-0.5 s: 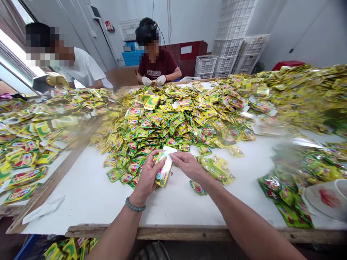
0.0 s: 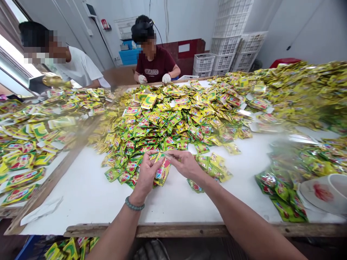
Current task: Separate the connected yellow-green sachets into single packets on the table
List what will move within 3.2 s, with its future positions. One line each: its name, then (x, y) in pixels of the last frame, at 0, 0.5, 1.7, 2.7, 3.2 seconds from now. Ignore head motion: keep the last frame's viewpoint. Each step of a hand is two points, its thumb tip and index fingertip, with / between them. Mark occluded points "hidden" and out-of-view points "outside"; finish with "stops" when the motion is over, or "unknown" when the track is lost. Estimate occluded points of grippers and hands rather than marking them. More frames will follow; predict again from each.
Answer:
small yellow-green sachet: hidden hidden (192, 150) (191, 150) (176, 148)
small green sachet: hidden hidden hidden (206, 144) (186, 141)
left hand: (166, 158)/(158, 152) (168, 161)/(161, 155) (127, 172)/(125, 170) (198, 152)/(197, 155) (186, 146)/(184, 148)
right hand: (166, 156)/(165, 157) (169, 157)/(168, 158) (194, 153)/(198, 147) (205, 141)/(208, 141) (188, 145)/(190, 145)

